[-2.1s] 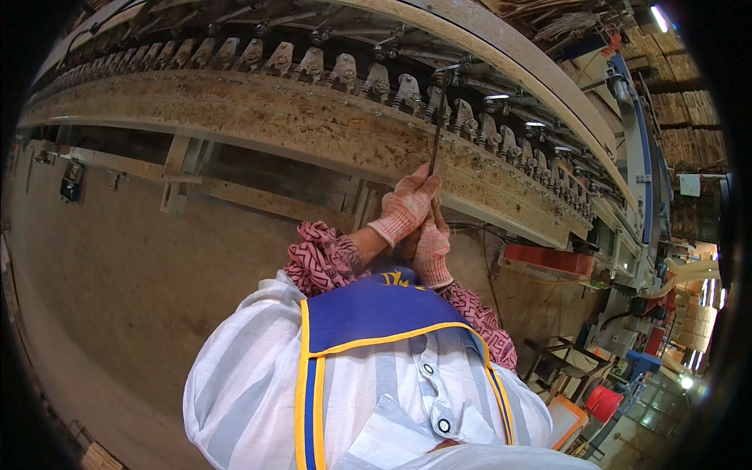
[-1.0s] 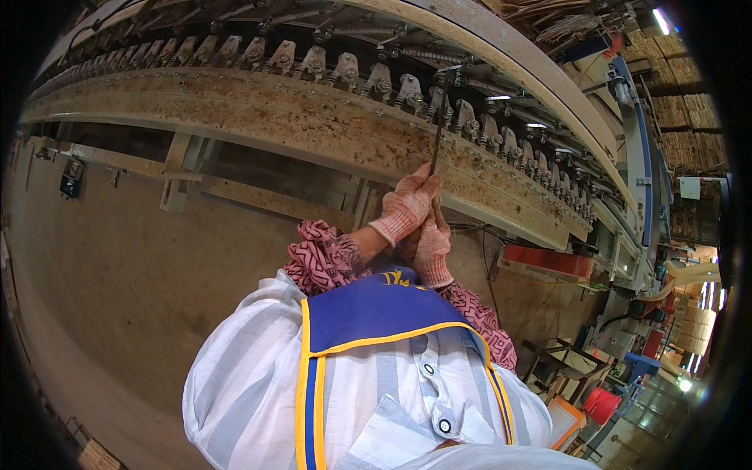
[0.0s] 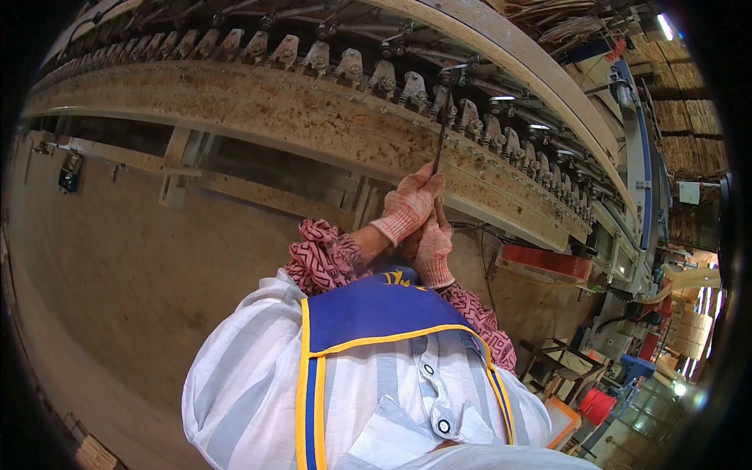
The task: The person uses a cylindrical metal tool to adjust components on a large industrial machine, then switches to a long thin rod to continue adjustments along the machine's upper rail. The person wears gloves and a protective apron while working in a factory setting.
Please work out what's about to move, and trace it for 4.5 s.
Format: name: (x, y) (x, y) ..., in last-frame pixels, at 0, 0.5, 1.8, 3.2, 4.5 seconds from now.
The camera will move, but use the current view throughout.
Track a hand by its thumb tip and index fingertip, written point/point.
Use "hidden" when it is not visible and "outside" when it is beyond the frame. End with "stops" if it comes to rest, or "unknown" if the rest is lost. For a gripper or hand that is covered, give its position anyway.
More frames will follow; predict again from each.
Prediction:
long thin dark metal bar tool: (438, 157) (438, 159) (400, 158) (454, 172) (455, 182)
left hand: (441, 178)/(430, 166) (436, 178)/(431, 170) (406, 165)/(408, 161) (435, 83)/(424, 62) (450, 87)/(440, 72)
right hand: (412, 213)/(421, 191) (409, 209)/(418, 188) (399, 198)/(396, 181) (452, 229)/(464, 200) (444, 217)/(457, 201)

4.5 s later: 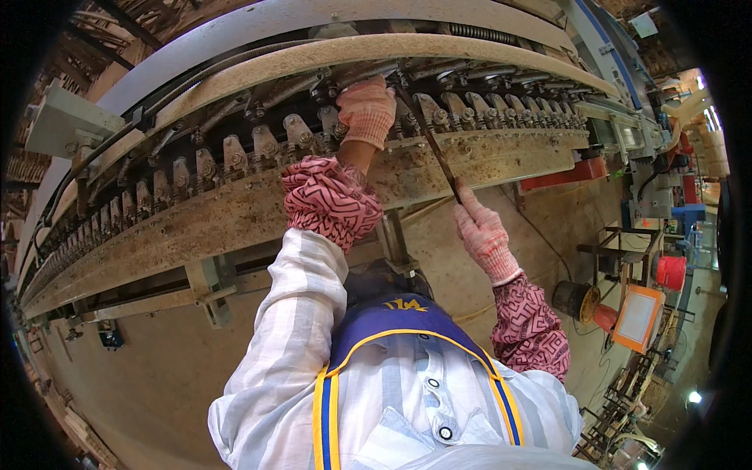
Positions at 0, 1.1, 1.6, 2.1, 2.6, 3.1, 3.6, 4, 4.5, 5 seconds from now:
long thin dark metal bar tool: (448, 173) (455, 165) (460, 156) (450, 175) (448, 177) (446, 177) (457, 170) (464, 168) (449, 166) (448, 177)
right hand: (455, 211)/(458, 187) (467, 199)/(466, 175) (477, 193)/(472, 162) (462, 206)/(459, 189) (458, 204)/(452, 191) (452, 205)/(453, 179) (466, 193)/(461, 168) (474, 190)/(468, 167) (451, 180)/(450, 156) (451, 195)/(451, 168)

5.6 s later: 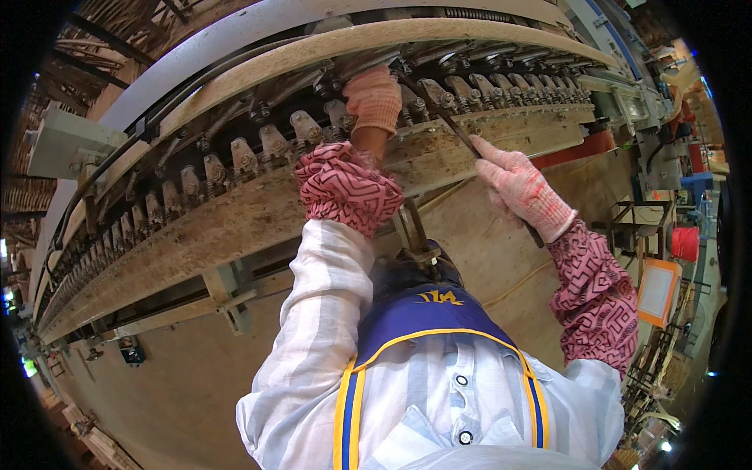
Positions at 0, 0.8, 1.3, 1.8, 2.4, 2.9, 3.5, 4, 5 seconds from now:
long thin dark metal bar tool: (475, 152) (468, 161) (464, 154) (474, 158) (474, 158) (474, 158) (483, 149) (461, 171) (509, 98)
left hand: (392, 78)/(372, 70) (393, 71)/(378, 61) (389, 74)/(377, 69) (394, 78)/(377, 69) (396, 80)/(381, 68) (391, 81)/(375, 74) (402, 77)/(380, 73) (399, 84)/(385, 69) (425, 103)/(403, 86)
right hand: (479, 166)/(474, 144) (470, 182)/(471, 155) (467, 170)/(468, 146) (474, 172)/(476, 148) (476, 173)/(475, 148) (474, 174)/(473, 149) (485, 163)/(484, 135) (463, 197)/(468, 178) (525, 114)/(505, 84)

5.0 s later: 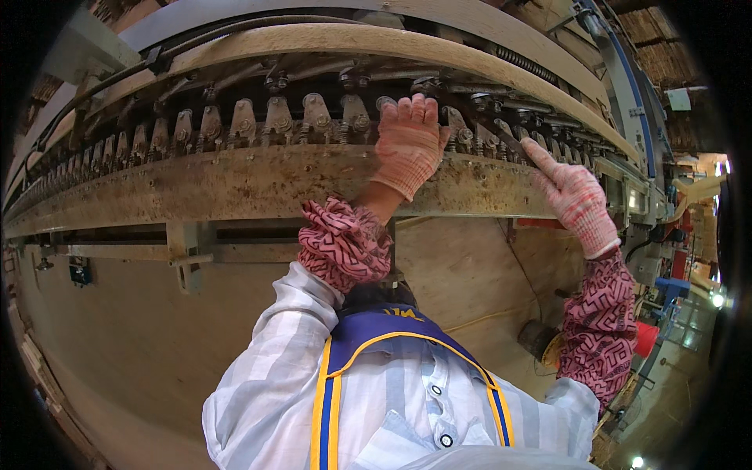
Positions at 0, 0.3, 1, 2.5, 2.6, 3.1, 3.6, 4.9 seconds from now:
long thin dark metal bar tool: (525, 155) (531, 146) (537, 168) (486, 190) (476, 196) (465, 196) (479, 188) (467, 189)
left hand: (441, 129)/(426, 104) (446, 132)/(428, 100) (447, 135)/(427, 107) (415, 133)/(413, 122) (408, 134)/(408, 122) (429, 132)/(428, 106) stops
right hand: (535, 176)/(527, 141) (543, 163)/(532, 131) (543, 185)/(537, 149) (498, 233)/(500, 205) (482, 228)/(483, 207) (466, 219)/(468, 204) (482, 214)/(484, 194) (464, 207)/(472, 186)

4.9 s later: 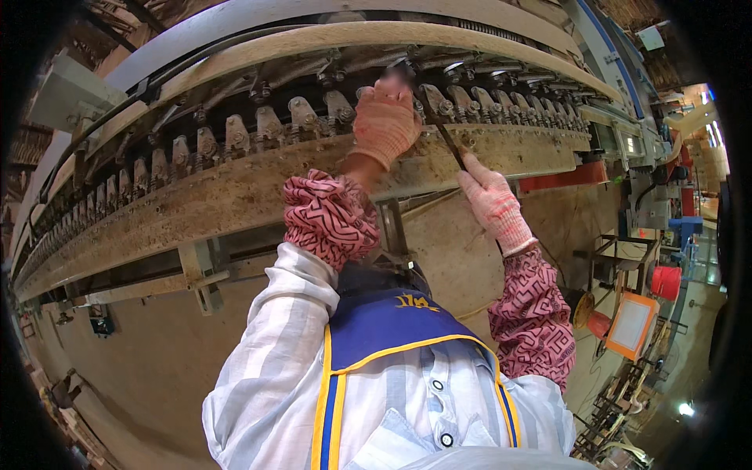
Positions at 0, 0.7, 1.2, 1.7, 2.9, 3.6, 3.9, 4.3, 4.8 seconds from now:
right hand: (458, 176)/(463, 155) (466, 178)/(470, 161) (469, 177)/(472, 164) (457, 173)/(460, 160) (461, 185)/(463, 175) (455, 176)/(448, 173) (462, 187)/(463, 178) (464, 178)/(462, 156) (467, 179)/(464, 159)

